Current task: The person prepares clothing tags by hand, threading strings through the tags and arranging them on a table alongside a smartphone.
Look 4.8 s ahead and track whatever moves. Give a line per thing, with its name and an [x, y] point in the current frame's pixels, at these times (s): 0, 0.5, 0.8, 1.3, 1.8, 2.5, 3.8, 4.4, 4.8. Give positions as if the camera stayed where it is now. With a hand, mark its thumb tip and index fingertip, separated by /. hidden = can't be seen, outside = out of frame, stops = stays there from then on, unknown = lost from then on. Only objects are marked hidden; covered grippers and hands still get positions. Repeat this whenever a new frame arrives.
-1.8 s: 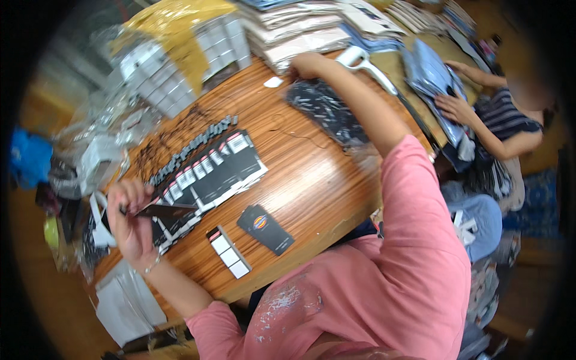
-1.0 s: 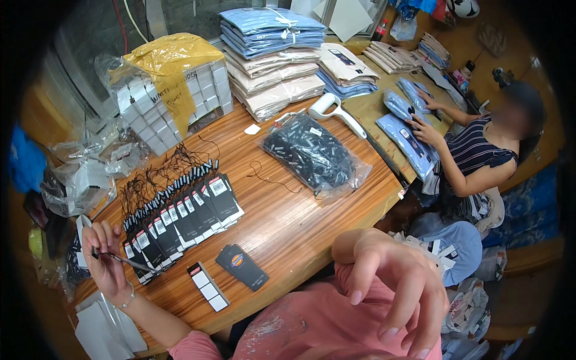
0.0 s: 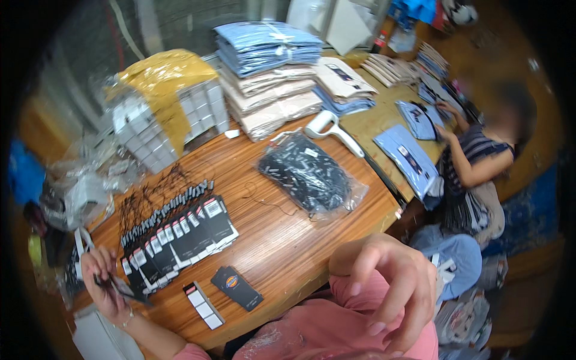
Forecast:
black hang tag set with barcode label and string: [129, 291] [127, 287] [111, 283] [101, 276] [118, 276] [217, 269] [186, 256] [184, 265] [192, 267]
left hand: [89, 267]/[97, 275] [92, 280]/[98, 284] [91, 275]/[100, 275] [87, 257]/[92, 255] [92, 249]/[100, 244] [169, 234]/[163, 221] [177, 244]/[174, 237] [175, 240]/[178, 240] [177, 239]/[180, 240]
right hand: [398, 344]/[394, 347] [383, 341]/[371, 349] [416, 328]/[401, 320] [325, 292]/[307, 269] [221, 260]/[209, 228] [187, 245]/[172, 225] [188, 241]/[188, 234] [186, 239]/[186, 239] [186, 232]/[184, 236]

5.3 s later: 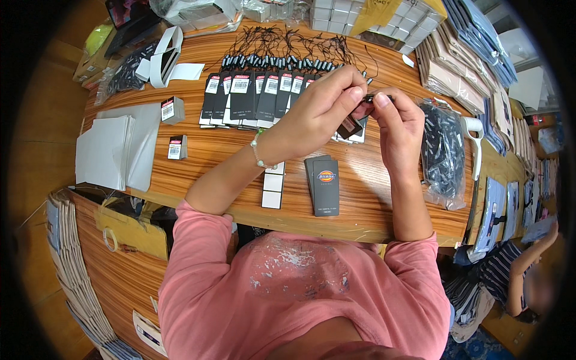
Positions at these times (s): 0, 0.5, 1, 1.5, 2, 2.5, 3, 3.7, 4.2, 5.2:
black hang tag set with barcode label and string: [349, 127] [348, 129] [349, 137] [345, 138] [346, 128] [341, 115] [346, 122] [340, 117] [347, 122] [358, 145]
left hand: [361, 93]/[357, 101] [360, 98]/[353, 106] [358, 101]/[356, 110] [359, 102]/[358, 110] [360, 93]/[362, 101] [349, 88]/[350, 91] [341, 86]/[341, 87] [335, 86]/[336, 86] [338, 93]/[336, 93] [348, 116]/[339, 110]
right hand: [377, 97]/[365, 96] [369, 103]/[359, 107] [375, 106]/[364, 109] [375, 105]/[365, 109] [379, 98]/[368, 104] [358, 97]/[350, 103] [361, 94]/[352, 108] [359, 99]/[355, 101] [364, 110]/[362, 106] [364, 124]/[357, 118]

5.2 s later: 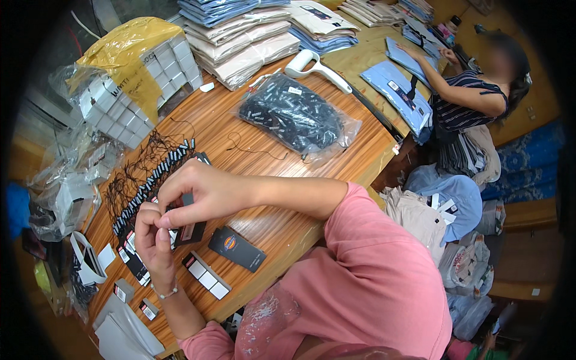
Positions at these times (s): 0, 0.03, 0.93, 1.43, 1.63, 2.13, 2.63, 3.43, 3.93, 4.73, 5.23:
black hang tag set with barcode label and string: [189, 232] [191, 233] [187, 223] [195, 224] [189, 221] [190, 223] [190, 228] [177, 227] [180, 226] [197, 227] [204, 232]
left hand: [164, 227]/[163, 224] [164, 228]/[163, 224] [163, 215]/[164, 212] [166, 212]/[168, 209] [165, 211]/[168, 209] [161, 213]/[165, 211] [159, 219]/[162, 215] [154, 211]/[156, 213] [156, 214]/[157, 214] [162, 212]/[163, 212] [166, 223]/[168, 222]
right hand: [168, 227]/[170, 221] [168, 227]/[169, 221] [166, 215]/[174, 212] [168, 210]/[177, 206] [166, 210]/[178, 209] [167, 214]/[175, 211] [163, 219]/[171, 214] [163, 221]/[176, 210] [165, 222]/[174, 210] [172, 220]/[180, 207] [179, 228]/[184, 213]

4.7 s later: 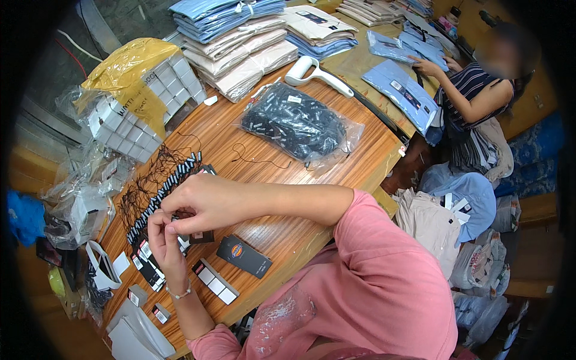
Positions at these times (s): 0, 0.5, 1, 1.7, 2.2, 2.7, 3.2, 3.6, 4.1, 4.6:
left hand: [168, 224]/[170, 224] [171, 233]/[174, 232] [174, 233]/[176, 229] [171, 236]/[172, 233] stops
right hand: [175, 231]/[184, 219] [181, 239]/[186, 225] [187, 237]/[189, 227] [182, 237]/[185, 225] [180, 233]/[191, 220] [182, 232]/[189, 220] [180, 234]/[184, 225] stops

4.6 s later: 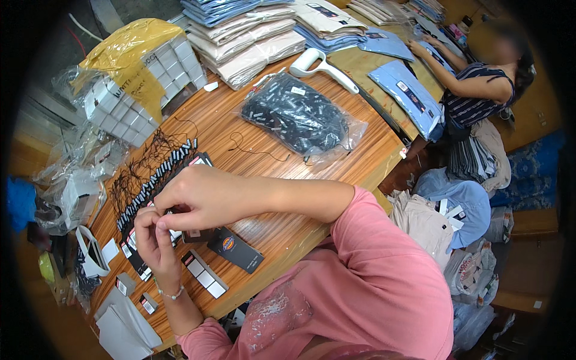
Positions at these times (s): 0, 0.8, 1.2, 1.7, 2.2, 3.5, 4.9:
black hang tag set with barcode label and string: [198, 236] [196, 230] [196, 220] [199, 210] [202, 214] [362, 93] [203, 181]
left hand: [159, 223]/[161, 219] [161, 220]/[164, 219] [170, 217]/[169, 211] [170, 213]/[176, 211] [169, 208]/[174, 210] [192, 256]/[179, 226] [149, 298]/[136, 305]
right hand: [168, 227]/[173, 218] [168, 224]/[175, 215] [172, 217]/[173, 209] [169, 203]/[176, 210] [169, 197]/[176, 206] [345, 49]/[345, 60] [249, 218]/[255, 219]

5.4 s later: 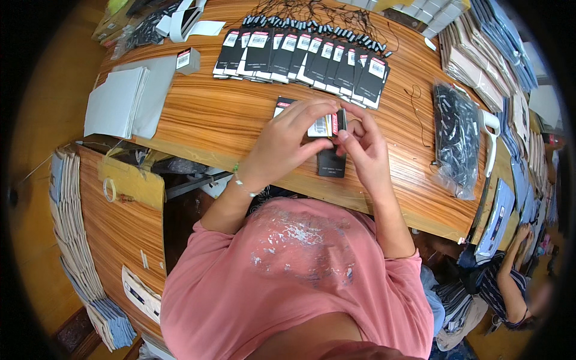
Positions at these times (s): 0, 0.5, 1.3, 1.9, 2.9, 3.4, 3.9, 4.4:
stack of small barcode tags: [326, 124] [339, 145] [368, 131] [371, 146] stops
black Dickies logo tag: [331, 159] [331, 159] [331, 159] [331, 159] [337, 144] [344, 164] [332, 153] [326, 156]
small barcode tag with red stripe: hidden hidden [369, 130] [373, 149] [381, 145] [342, 148] [324, 135] [318, 141]
left hand: [326, 139]/[335, 110] [323, 146]/[335, 138] [321, 137]/[325, 134] [184, 88]/[182, 88] [335, 137]/[334, 108] [336, 150]/[341, 128] [320, 136]/[322, 113] [314, 141]/[315, 118]
right hand: [342, 136]/[342, 110] [344, 139]/[341, 129] [378, 131]/[368, 121] [381, 145]/[373, 126] [383, 145]/[385, 135] [351, 152]/[361, 133] [457, 179]/[461, 172] [444, 182]/[445, 177]

